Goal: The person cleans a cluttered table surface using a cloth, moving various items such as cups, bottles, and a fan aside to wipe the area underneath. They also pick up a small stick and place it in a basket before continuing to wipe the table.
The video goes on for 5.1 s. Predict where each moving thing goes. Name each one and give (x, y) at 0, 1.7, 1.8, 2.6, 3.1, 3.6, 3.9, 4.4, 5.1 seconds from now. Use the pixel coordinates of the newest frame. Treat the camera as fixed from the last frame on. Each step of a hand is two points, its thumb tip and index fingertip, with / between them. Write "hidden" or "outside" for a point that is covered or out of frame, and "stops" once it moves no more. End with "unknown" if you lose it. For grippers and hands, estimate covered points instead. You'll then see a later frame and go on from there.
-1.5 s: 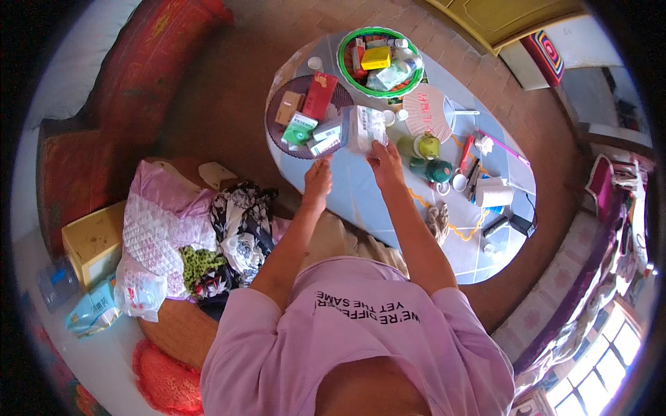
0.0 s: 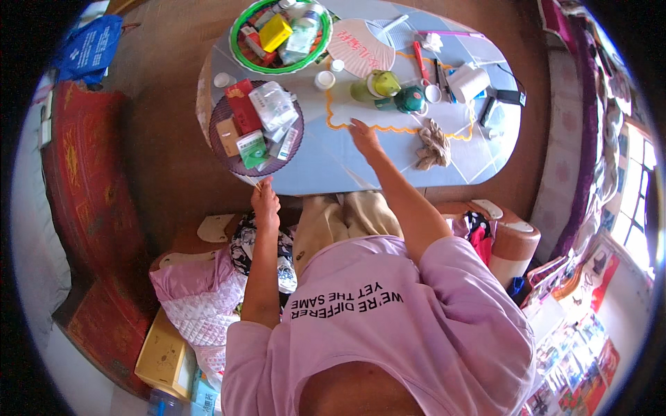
crumpled beige cloth: (433, 146) (309, 174) (314, 174) (353, 135) (305, 117) (235, 95) (207, 125) (190, 115) (199, 147)
small thin wooden stick: (248, 182) (230, 196) (229, 194) hidden hidden hidden hidden hidden hidden
clear plastic bag with white box: (273, 106) (273, 106) (273, 106) (273, 106) (275, 154) (247, 184) (235, 187) (240, 198) (222, 205)
round purple tray of boxes: (256, 128) (256, 128) (256, 128) (254, 130) (257, 170) (241, 193) (232, 194) (235, 205) (224, 212)
left hand: (266, 181)/(271, 178) (243, 186)/(248, 190) (241, 184)/(246, 189) (252, 173)/(252, 175) (257, 217)/(257, 218) (256, 238)/(254, 239) (251, 237)/(249, 238) (257, 244)/(256, 245) (245, 252)/(247, 242)
right hand: (348, 126)/(350, 119) (315, 194)/(306, 187) (323, 194)/(314, 187) (366, 162)/(364, 144) (332, 139)/(322, 130) (267, 102)/(260, 93) (239, 135)/(230, 131) (215, 98)/(212, 92) (233, 151)/(222, 153)

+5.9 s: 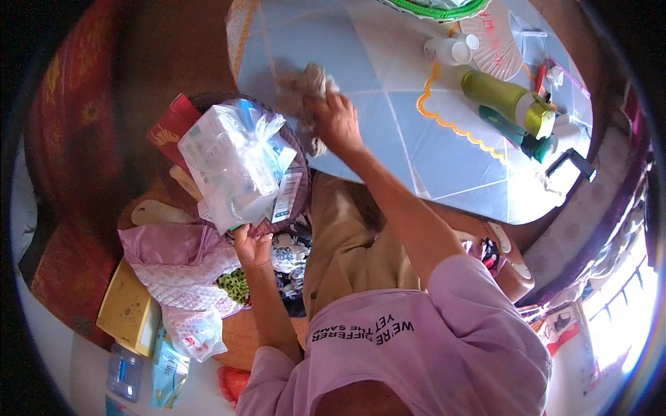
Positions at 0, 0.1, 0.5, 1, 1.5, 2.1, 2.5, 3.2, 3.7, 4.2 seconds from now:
crumpled beige cloth: (309, 96) (297, 101) (304, 186) (312, 130) (447, 141) (468, 155) (467, 153) (465, 153) (431, 181) (435, 202)
small thin wooden stick: hidden hidden hidden hidden hidden hidden hidden hidden (319, 166) (196, 201)
clear plastic bag with white box: (231, 161) (230, 159) (208, 169) (227, 143) (362, 83) (360, 62) (379, 67) stops
round purple tray of boxes: (237, 166) (235, 162) (215, 174) (230, 154) (318, 93) (317, 84) (322, 87) stops
left hand: (244, 219)/(243, 211) (242, 221)/(239, 213) (232, 226)/(231, 214) (236, 212)/(237, 199) (280, 151)/(279, 153) (283, 134)/(290, 143) (314, 165)/(328, 167) (359, 176)/(366, 180) (343, 169)/(353, 173) (212, 192)/(223, 191)
right hand: (317, 122)/(308, 107) (307, 132)/(297, 119) (319, 197)/(305, 189) (314, 153)/(302, 145) (445, 165)/(451, 149) (463, 173)/(476, 158) (461, 175)/(472, 158) (465, 170)/(468, 155) (443, 187)/(440, 179) (450, 208)/(445, 198)

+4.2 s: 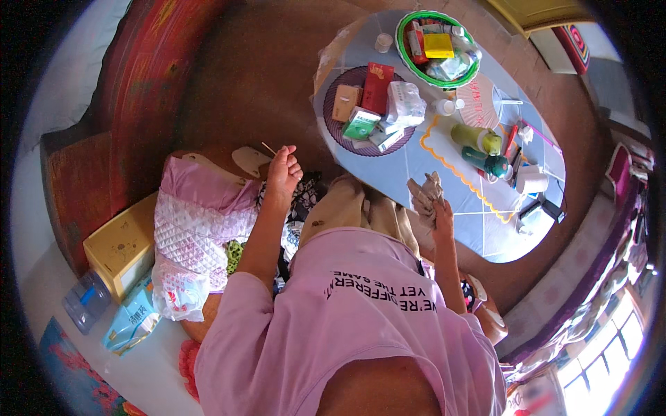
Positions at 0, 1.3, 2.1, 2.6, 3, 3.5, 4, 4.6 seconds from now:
crumpled beige cloth: (426, 197) (359, 108) (312, 58) (306, 12) (314, 8) outside outside outside
small thin wooden stick: (270, 149) (187, 98) (198, 34) outside outside outside outside outside
left hand: (284, 147)/(292, 150) (200, 94)/(205, 95) (213, 33)/(218, 36) outside outside outside outside outside
right hand: (435, 200)/(433, 196) (367, 114)/(370, 109) (326, 64)/(329, 60) (316, 17)/(319, 17) (319, 17)/(325, 16) (365, 8)/(370, 9) outside outside/(404, 1)

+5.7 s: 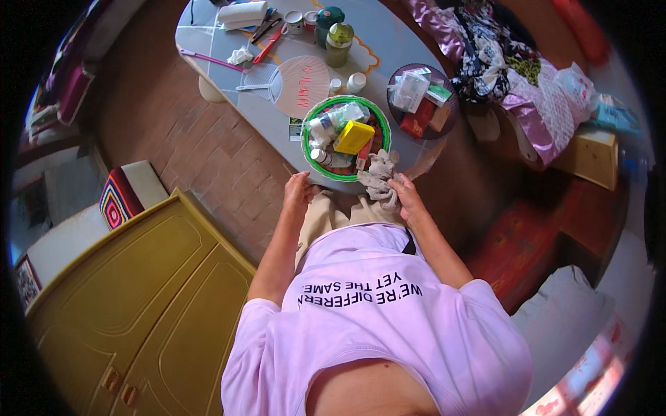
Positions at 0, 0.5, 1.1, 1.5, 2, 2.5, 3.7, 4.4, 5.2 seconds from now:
crumpled beige cloth: (380, 177) (403, 183) (413, 159) stops
small thin wooden stick: hidden (291, 176) (304, 191) (301, 191) (300, 190) (302, 192) hidden (297, 210) (294, 187)
white pill bottle: (390, 158) (390, 158) (391, 157) (411, 153) (360, 166) (352, 165) (344, 171) stops
wide white plastic jar: (356, 83) (356, 83) (356, 83) (356, 83) (356, 83) (356, 83) (350, 81) (358, 60) (358, 62)
left hand: (306, 172)/(307, 176) (308, 179)/(310, 182) (319, 197)/(321, 199) (317, 195)/(318, 197) (315, 195)/(318, 197) (316, 196)/(319, 198) (312, 204)/(316, 205) (310, 209)/(313, 210) (309, 186)/(310, 188)
right hand: (388, 180)/(386, 172) (410, 184)/(412, 178) (382, 166)/(384, 153) (410, 161)/(414, 154) (362, 170)/(364, 157) (364, 164)/(364, 155) (353, 82)/(356, 70) (359, 64)/(365, 48) (369, 107)/(369, 98)

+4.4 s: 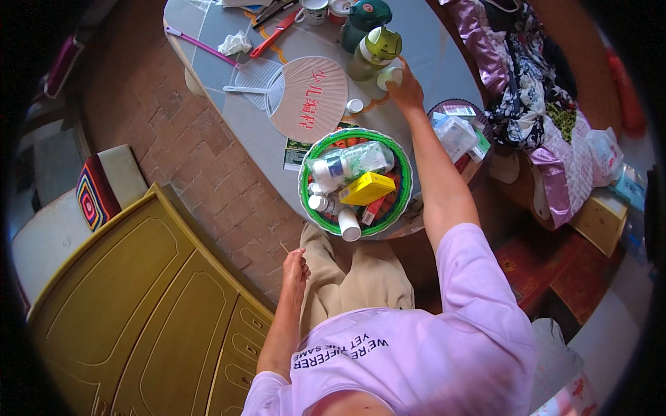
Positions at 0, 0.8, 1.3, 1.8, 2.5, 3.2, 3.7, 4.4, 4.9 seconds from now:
crumpled beige cloth: (415, 209) (415, 209) (415, 209) (415, 209) (405, 197) (387, 117) (336, 170) (347, 209) (348, 195)
small thin wooden stick: (285, 249) (285, 224) hidden hidden hidden hidden hidden hidden hidden
green woven basket of medicines: (355, 183) (355, 182) (354, 182) (350, 181) (310, 213) (276, 236) (262, 232) (288, 225) (297, 218)
white pill bottle: (349, 225) (349, 225) (349, 225) (348, 224) (313, 256) (289, 281) (279, 277) (296, 268) (299, 264)
left hand: (300, 250)/(304, 250) (303, 227)/(304, 226) (312, 216)/(310, 212) (325, 215)/(321, 213) (293, 249)/(293, 242) (273, 278)/(270, 269) (264, 274)/(260, 264) (276, 264)/(273, 256) (278, 257)/(277, 249)
right hand: (391, 83)/(402, 62) (394, 150)/(396, 136) (397, 200)/(400, 189) (386, 199)/(388, 190) (392, 210)/(404, 197) (380, 129)/(384, 116) (350, 177)/(342, 165) (354, 213)/(343, 203) (341, 207)/(340, 195)

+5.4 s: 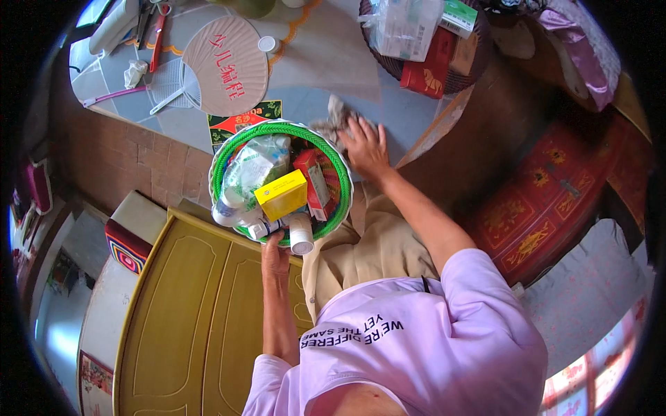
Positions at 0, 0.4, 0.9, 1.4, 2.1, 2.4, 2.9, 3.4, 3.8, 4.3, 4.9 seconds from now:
crumpled beige cloth: (339, 120) (325, 104) (419, 124) (420, 120) (330, 206) (306, 216) (284, 215) (238, 196) (168, 190) (165, 112) (172, 53)
small thin wooden stick: hidden hidden hidden hidden (273, 184) (239, 205) (228, 233) (195, 236) (142, 232) (119, 192) hidden
green woven basket of medicines: (281, 183) (282, 185) (289, 167) (321, 123) stops
white pill bottle: (301, 234) (301, 234) (306, 220) (332, 178) (344, 170) stops
left hand: (280, 233)/(276, 223) (281, 234)/(278, 225) (285, 219)/(282, 208) (308, 173)/(310, 168) (288, 181)/(298, 186) (250, 203)/(264, 205) (237, 226)/(249, 220) (202, 229)/(209, 224) (149, 229)/(153, 225) (124, 190)/(129, 187) (94, 93)/(100, 92)
right hand: (351, 142)/(341, 129) (336, 126)/(328, 111) (424, 128)/(421, 114) (433, 124)/(436, 104) (350, 207)/(340, 195) (324, 215)/(317, 198) (300, 211)/(290, 193) (253, 185)/(247, 168) (188, 180)/(185, 163) (186, 105)/(188, 93) (189, 48)/(198, 40)

